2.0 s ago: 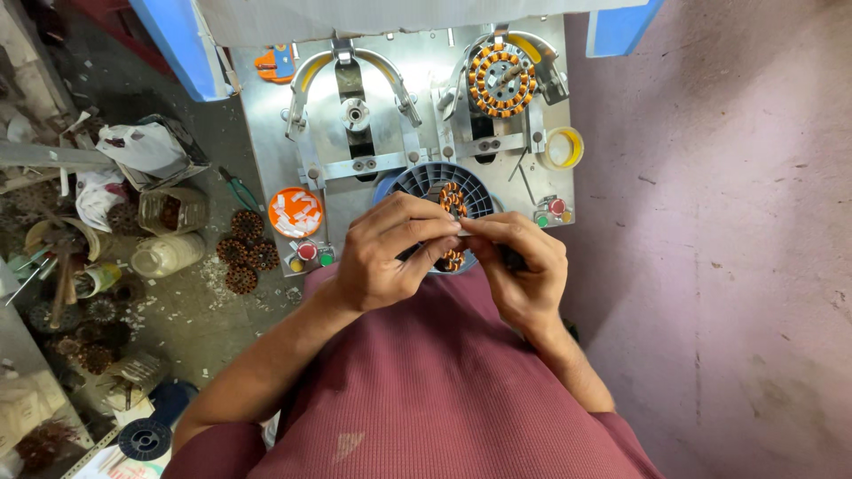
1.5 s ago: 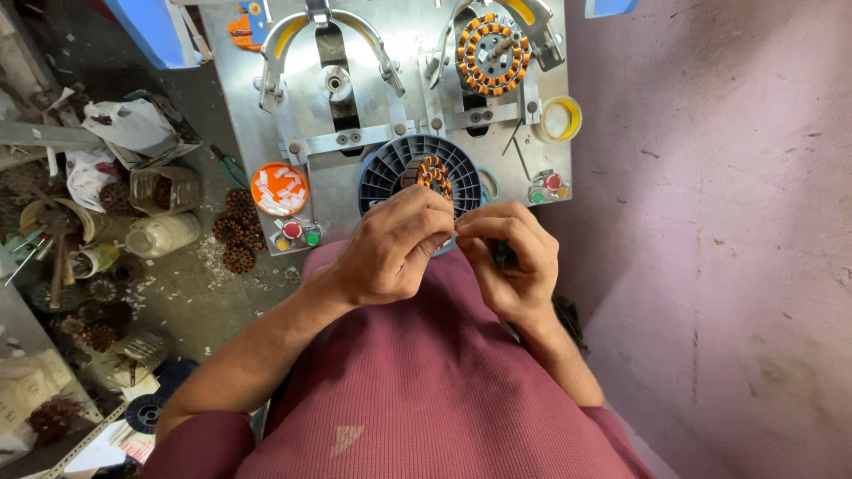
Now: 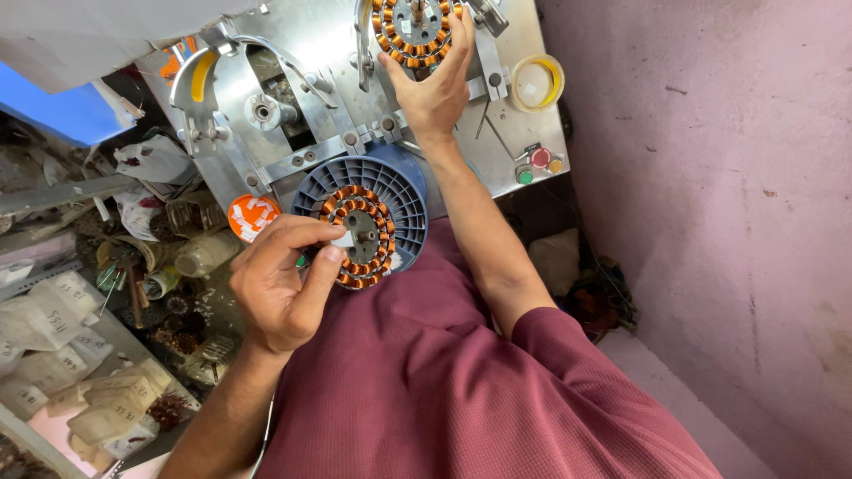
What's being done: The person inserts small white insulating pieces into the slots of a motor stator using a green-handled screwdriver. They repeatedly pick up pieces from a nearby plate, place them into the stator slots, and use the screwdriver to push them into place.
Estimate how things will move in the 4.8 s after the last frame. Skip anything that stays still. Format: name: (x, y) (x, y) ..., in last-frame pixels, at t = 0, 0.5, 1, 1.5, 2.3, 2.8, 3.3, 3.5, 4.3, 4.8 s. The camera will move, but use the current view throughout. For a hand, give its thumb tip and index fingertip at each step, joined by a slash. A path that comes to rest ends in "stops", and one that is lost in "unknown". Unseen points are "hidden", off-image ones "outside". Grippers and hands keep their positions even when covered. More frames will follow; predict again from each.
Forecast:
green-handled screwdriver: hidden hidden hidden (418, 276) (370, 325) (352, 325) (345, 321) (332, 314) (301, 309) (329, 276)
small white insulating piece: (342, 239) (346, 238) (361, 234) (351, 264) (320, 287) (317, 280) (318, 275) (306, 275) (284, 277) (309, 276)
left hand: (328, 245)/(332, 229) (334, 242)/(338, 229) (351, 239)/(350, 227) (346, 268)/(332, 260) (298, 298)/(283, 275) (320, 288)/(308, 263) (318, 289)/(305, 259) (315, 273)/(302, 254) (314, 274)/(301, 253) (317, 275)/(308, 251)
right hand: (382, 57)/(455, 17) (389, 57)/(438, 32) (398, 151)/(407, 124) (364, 270)/(359, 255) (329, 293)/(328, 281) (324, 282)/(321, 286) (330, 275)/(319, 286) (318, 276)/(304, 282) (292, 281)/(280, 282) (310, 278)/(309, 271)

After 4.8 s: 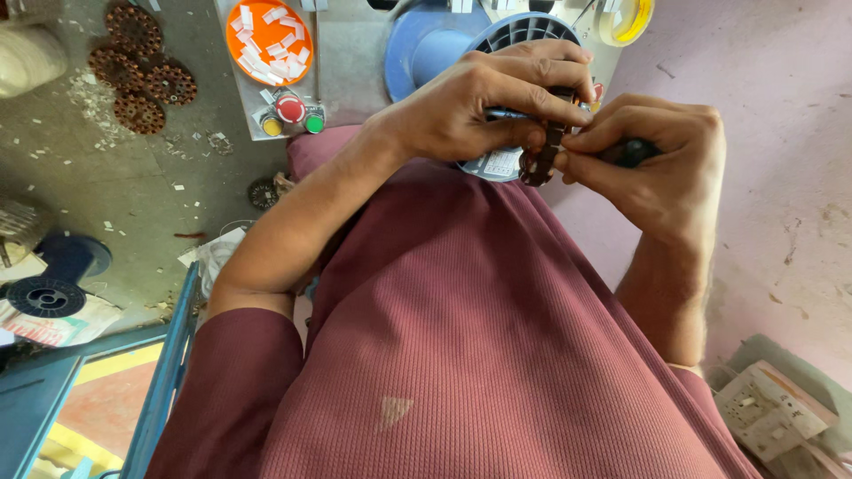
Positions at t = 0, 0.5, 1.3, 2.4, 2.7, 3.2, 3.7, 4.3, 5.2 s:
green-handled screwdriver: (626, 154) (625, 137) (626, 132) (656, 171) (644, 154) (646, 142) (648, 207) (577, 245) (624, 196)
left hand: (542, 150)/(585, 118) (522, 175)/(580, 116) (536, 154)/(574, 110) (533, 150)/(558, 125) (540, 155)/(561, 124) (543, 151)/(571, 108) (537, 189)/(579, 97) (544, 145)/(576, 118) (535, 146)/(562, 120)
right hand: (556, 151)/(573, 142) (563, 154)/(578, 141) (605, 132)/(642, 83) (607, 142)/(740, 176) (594, 149)/(718, 147) (596, 141)/(713, 129) (620, 182)/(736, 222) (565, 198)/(579, 278) (589, 166)/(650, 222)

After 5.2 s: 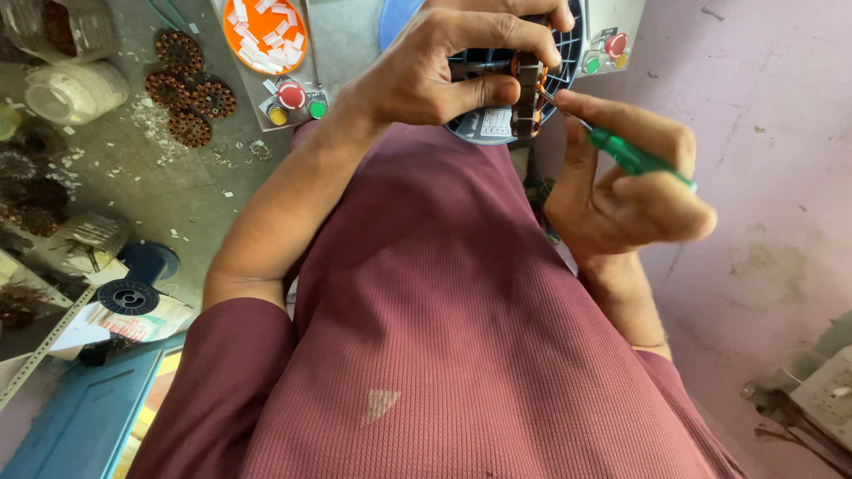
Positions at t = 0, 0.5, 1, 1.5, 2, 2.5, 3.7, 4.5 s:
copper-wound motor stator: (528, 87) (528, 86) (519, 88) (519, 81) (516, 68) stops
green-handled screwdriver: (610, 142) (649, 136) (611, 57) (622, 135) hidden hidden hidden (608, 185)
small white insulating piece: hidden hidden hidden hidden hidden hidden (530, 137) (564, 155)
left hand: (515, 99)/(537, 63) (520, 92)/(543, 61) (514, 111)/(542, 73) (503, 93)/(537, 38) (255, 42)/(240, 22) (250, 38)/(244, 36) (520, 128)/(527, 115) (552, 162)/(556, 156)
right hand: (569, 112)/(640, 169) (617, 104)/(734, 144) (581, 63)/(675, 12) (581, 105)/(625, 125) (542, 281)/(497, 290) (548, 293)/(528, 278) (541, 129)/(554, 134) (570, 153)/(583, 147)

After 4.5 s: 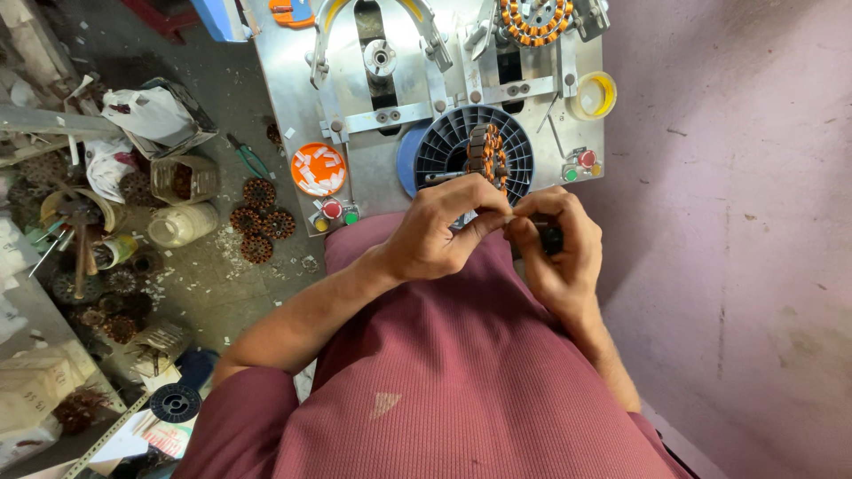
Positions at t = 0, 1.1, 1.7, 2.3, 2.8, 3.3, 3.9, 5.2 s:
copper-wound motor stator: (486, 165) (494, 183) (505, 186) (505, 186) (501, 184) (504, 189) (507, 190) (509, 178)
green-handled screwdriver: (549, 237) (549, 237) (533, 236) (526, 214) (546, 190) (548, 178) (553, 172) (567, 83)
small white insulating piece: (511, 217) (509, 199) (507, 194) (500, 187) (507, 185) (507, 193) hidden hidden
left hand: (503, 221)/(502, 215) (485, 210)/(491, 172) (494, 211)/(508, 177) (494, 193)/(501, 170) (491, 188)/(498, 166) (488, 206)/(498, 161) (489, 208)/(503, 160) (503, 118)/(503, 103)
right hand: (519, 218)/(525, 212) (511, 203)/(522, 197) (513, 197)/(519, 195) (512, 193)/(506, 191) (520, 185)/(517, 174) (508, 190)/(516, 178) (508, 187)/(525, 174) (533, 77)/(613, 41)

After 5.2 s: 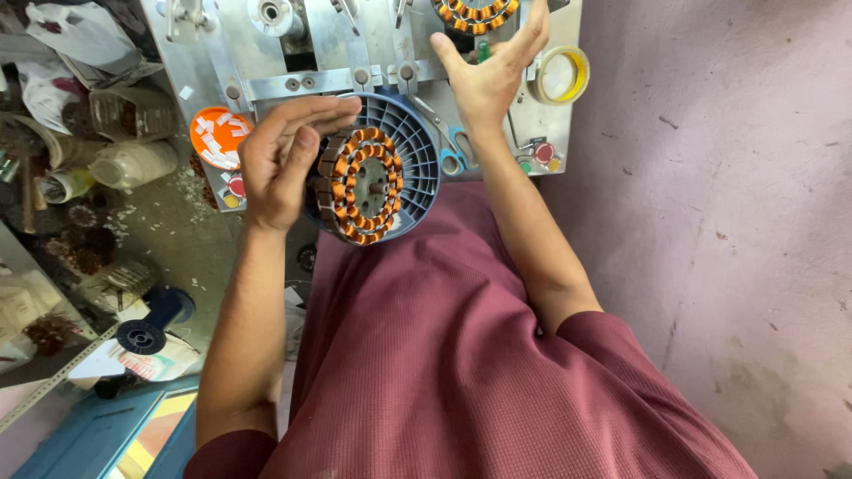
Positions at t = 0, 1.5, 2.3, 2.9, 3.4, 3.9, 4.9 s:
copper-wound motor stator: (359, 185) (362, 169) (357, 166) (354, 175) (371, 182) (381, 186) (364, 202)
green-handled screwdriver: (482, 51) (478, 34) (518, 101) (495, 152) (541, 101) (560, 83) (504, 159)
left hand: (310, 128)/(331, 100) (307, 121)/(336, 96) (300, 143)/(339, 99) (325, 213)/(362, 111) (319, 162)/(351, 105) (329, 157)/(342, 103) (349, 264)/(365, 120)
right hand: (442, 41)/outside (448, 8)/outside (532, 94)/(548, 80) (495, 133)/(531, 107) (530, 100)/(575, 67) (555, 79)/(588, 47) (486, 158)/(565, 130)

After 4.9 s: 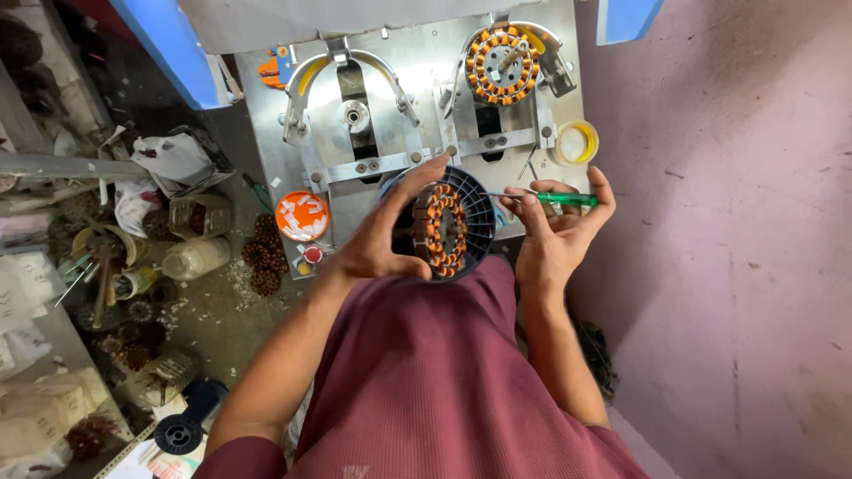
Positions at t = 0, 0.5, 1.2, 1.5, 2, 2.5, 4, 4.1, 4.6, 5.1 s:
green-handled screwdriver: (543, 197) (460, 306) (412, 309) (453, 296) (442, 280) (432, 264) (434, 219) (431, 233) (432, 251) (544, 241)
left hand: (429, 282)/(437, 169) (449, 286)/(423, 198) (425, 252)/(432, 226) (426, 257)/(433, 228) (421, 258)/(428, 230) (419, 249)/(426, 230) (420, 253)/(417, 224) (418, 254)/(417, 224) (414, 246)/(418, 216) (284, 187)/(274, 184)
right hand: (529, 196)/(590, 169) (446, 283)/(504, 317) (421, 286)/(400, 331) (447, 277)/(471, 317) (432, 265)/(455, 299) (423, 256)/(444, 268) (428, 227)/(427, 192) (427, 234)/(423, 209) (432, 247)/(429, 235) (553, 215)/(552, 226)

